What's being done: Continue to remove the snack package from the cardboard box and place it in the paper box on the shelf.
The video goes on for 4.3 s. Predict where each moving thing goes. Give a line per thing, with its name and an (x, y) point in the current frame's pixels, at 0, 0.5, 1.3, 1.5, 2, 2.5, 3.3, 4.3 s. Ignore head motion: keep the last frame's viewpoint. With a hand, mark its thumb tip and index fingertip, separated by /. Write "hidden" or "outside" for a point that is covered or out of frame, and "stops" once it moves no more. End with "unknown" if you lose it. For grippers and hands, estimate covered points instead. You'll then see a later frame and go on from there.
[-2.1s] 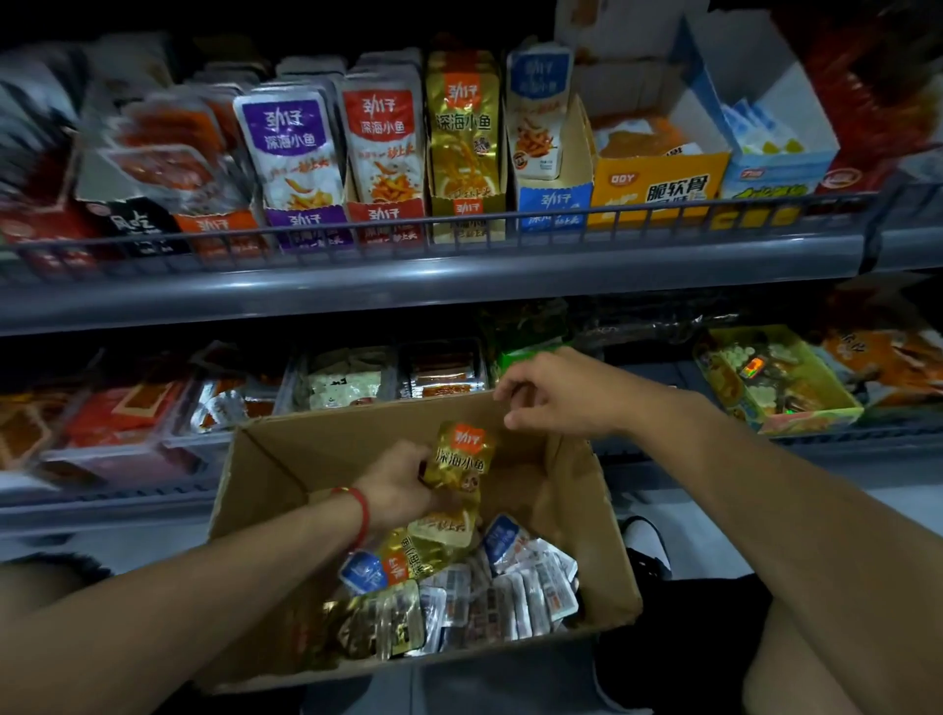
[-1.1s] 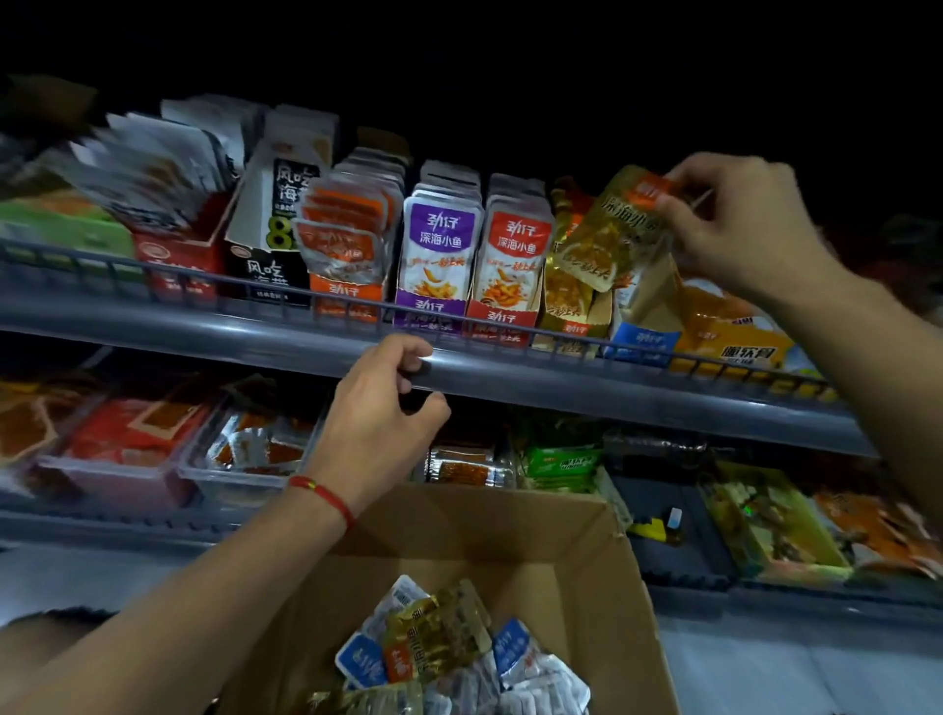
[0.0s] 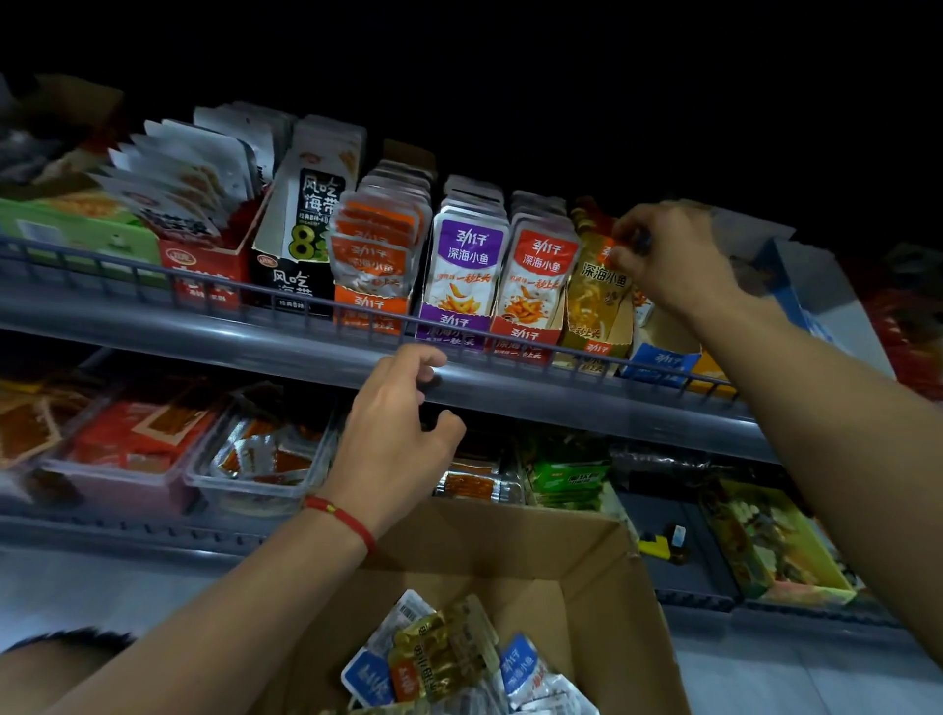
gold snack packet: (445, 652) (445, 652) (462, 645) (479, 610) (533, 539) (575, 508) (610, 284) (597, 289)
left hand: (451, 408)/(445, 354) (468, 468)/(477, 441) (434, 697)/(438, 612) (453, 647)/(441, 622) (531, 506)/(530, 537) (542, 534)/(539, 530) (485, 419)/(465, 389) (488, 418)/(464, 384)
right hand: (613, 252)/(617, 224) (639, 270)/(635, 252) (570, 541)/(549, 521) (565, 555)/(544, 537) (541, 576)/(524, 513) (617, 483)/(611, 471) (644, 245)/(643, 235) (630, 270)/(631, 222)

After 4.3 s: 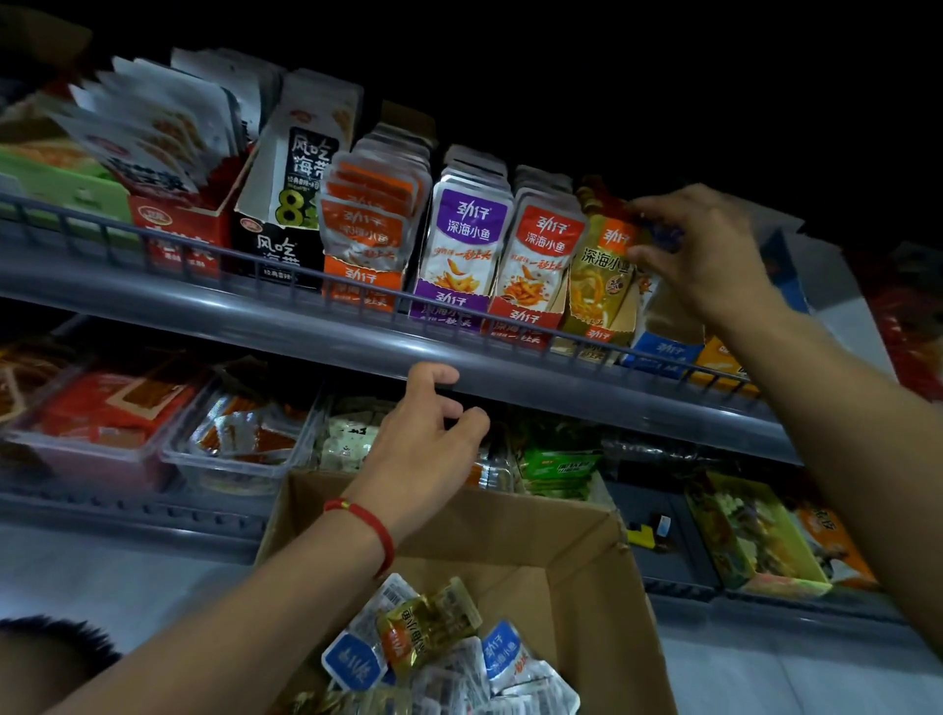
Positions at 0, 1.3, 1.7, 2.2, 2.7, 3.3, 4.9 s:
gold snack packet: (429, 625) (444, 618) (538, 556) (575, 505) (700, 271) (606, 273) (610, 272)
blue and white snack packet: (365, 634) (365, 634) (365, 634) (365, 634) (365, 634) (365, 634) (389, 607)
left hand: (484, 403)/(459, 366) (416, 613)/(417, 603) (516, 558)/(503, 529) (545, 533)/(538, 538) (504, 476)/(516, 449) (488, 451)/(497, 419) (395, 642)/(383, 588)
right hand: (637, 254)/(640, 204) (560, 530)/(535, 494) (531, 616)/(518, 537) (621, 486)/(606, 472) (753, 247)/(746, 237) (627, 261)/(629, 234) (544, 529)/(528, 510)

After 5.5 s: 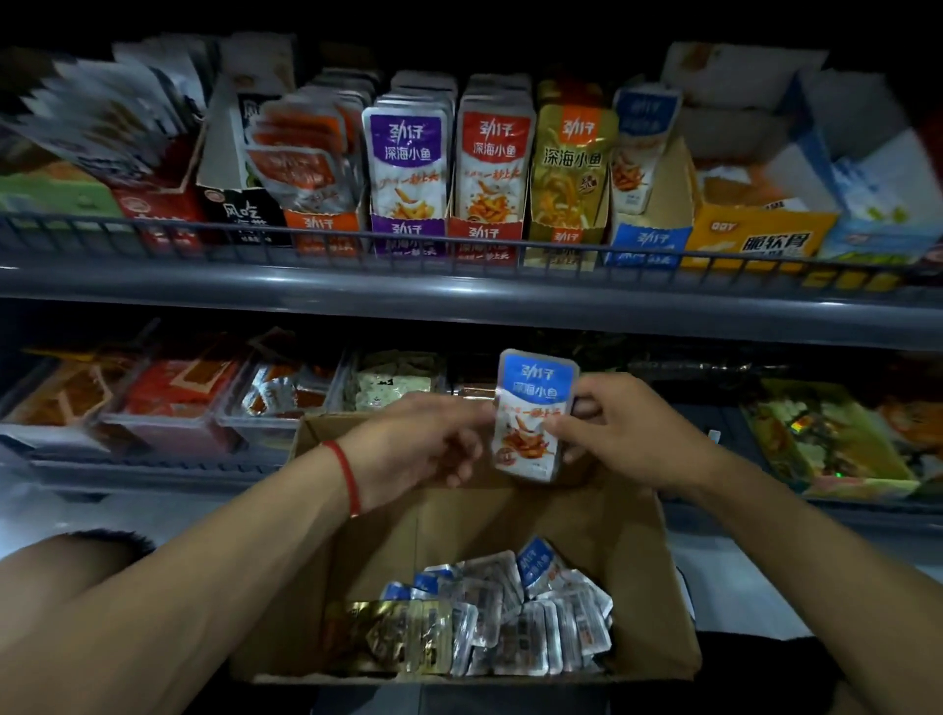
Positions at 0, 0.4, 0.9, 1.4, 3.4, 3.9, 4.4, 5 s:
blue and white snack packet: (532, 416) (548, 405) (703, 83) (645, 141) (638, 151) stops
gold snack packet: (395, 635) (395, 635) hidden hidden hidden (480, 502) (511, 397) (556, 339)
left hand: (493, 408)/(495, 431) (519, 424)/(509, 431) (424, 333)/(428, 306) (414, 312)/(421, 296) unknown
right hand: (545, 420)/(536, 404) (578, 368)/(573, 349) (771, 15)/(772, 4) (669, 105)/(662, 93) (558, 414)/(537, 400) (534, 457)/(515, 422) (543, 401)/(535, 393) (621, 324)/(611, 315)

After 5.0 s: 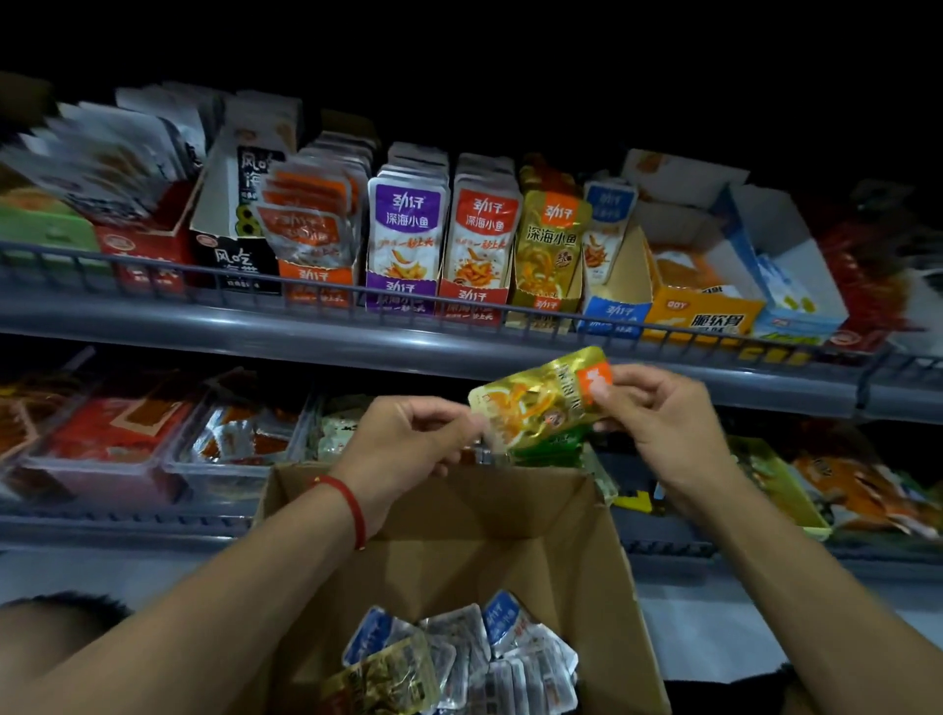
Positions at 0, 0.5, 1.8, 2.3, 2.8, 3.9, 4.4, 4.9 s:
gold snack packet: (541, 400) (576, 210) (546, 239) (546, 239) (546, 239) (546, 239) (546, 239) hidden
gold snack packet: (383, 681) (383, 681) (383, 681) (383, 681) (418, 637) (531, 428) (578, 213) (545, 247)
left hand: (482, 422)/(485, 420) (436, 403)/(451, 388) (450, 463)/(461, 459) unknown
right hand: (596, 387)/(588, 379) (604, 169)/(603, 150) (559, 338)/(551, 313) (514, 467)/(493, 440) (517, 486)/(496, 467) (584, 424)/(581, 403) (633, 189)/(633, 165) (574, 227)/(570, 203)

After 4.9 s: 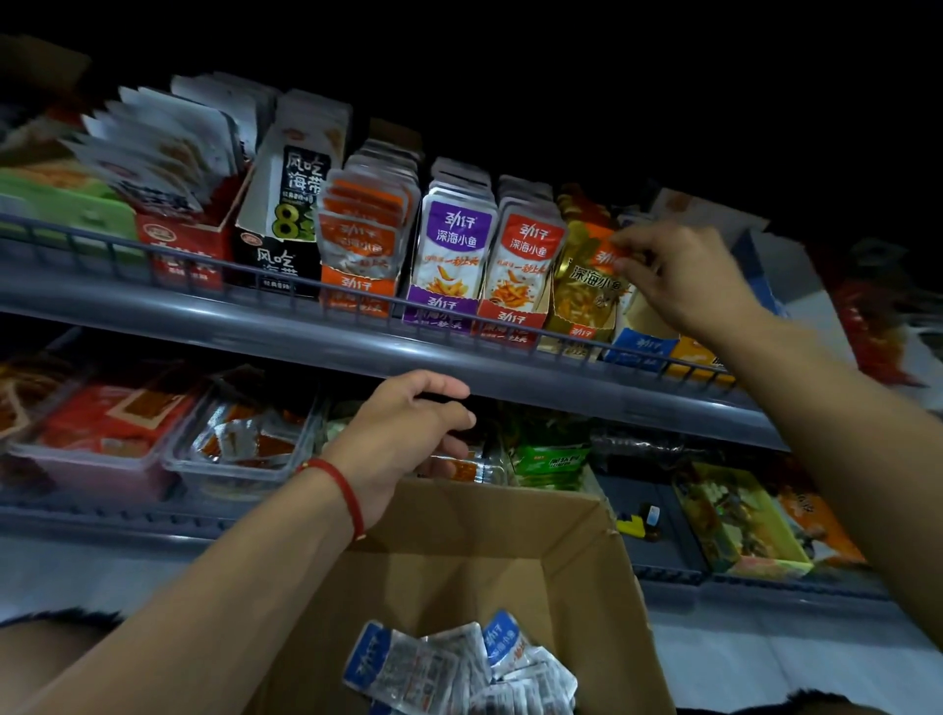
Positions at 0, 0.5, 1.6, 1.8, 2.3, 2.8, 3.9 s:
blue and white snack packet: (401, 669) (401, 669) (401, 669) (401, 669) (497, 546) (530, 507) (645, 264)
left hand: (471, 416)/(471, 395) (476, 420)/(475, 397) (402, 690)/(428, 599) (400, 704)/(424, 599) (503, 576)/(485, 568) (524, 485)/(529, 478) (502, 434)/(506, 409)
right hand: (617, 261)/(612, 237) (616, 251)/(618, 227) (548, 505)/(530, 471) (540, 518)/(516, 479) (532, 542)/(518, 525) (563, 469)/(557, 426) (682, 232)/(680, 222)

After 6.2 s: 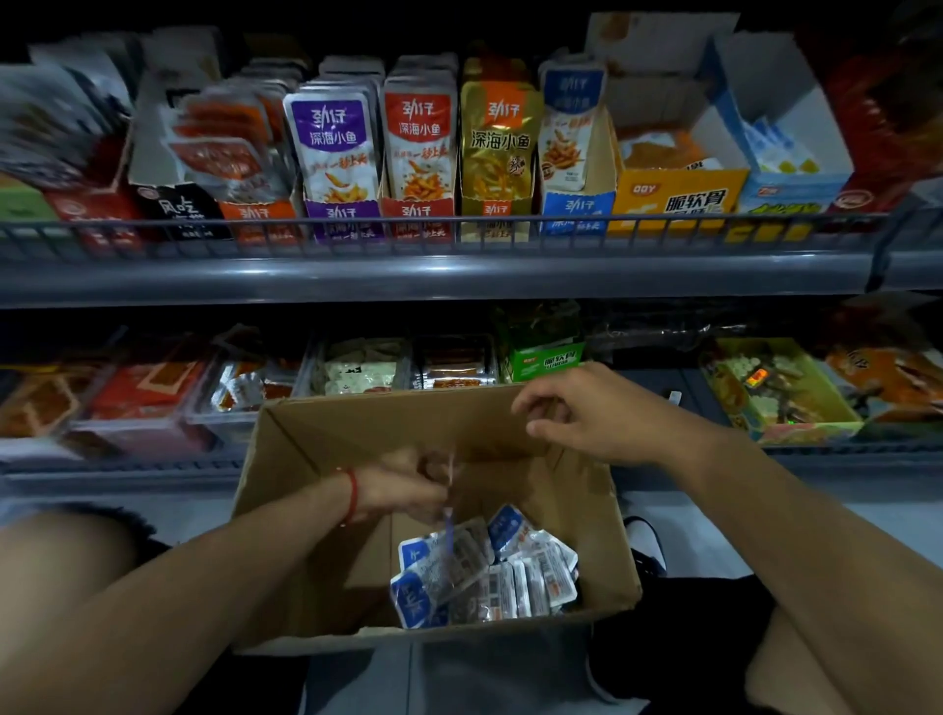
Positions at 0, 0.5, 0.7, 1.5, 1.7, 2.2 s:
blue and white snack packet: (448, 501) (474, 375) (488, 371) (561, 86) (554, 116) (556, 113)
left hand: (458, 507)/(465, 466) (452, 371)/(461, 340) (444, 359)/(454, 354) (417, 345)/(417, 323) (415, 352)/(416, 326) (414, 357)/(416, 328)
right hand: (526, 424)/(510, 407) (524, 372)/(532, 363) (544, 342)/(550, 344) (605, 23)/(606, 18) (587, 76)/(579, 69) (583, 82)/(589, 55)

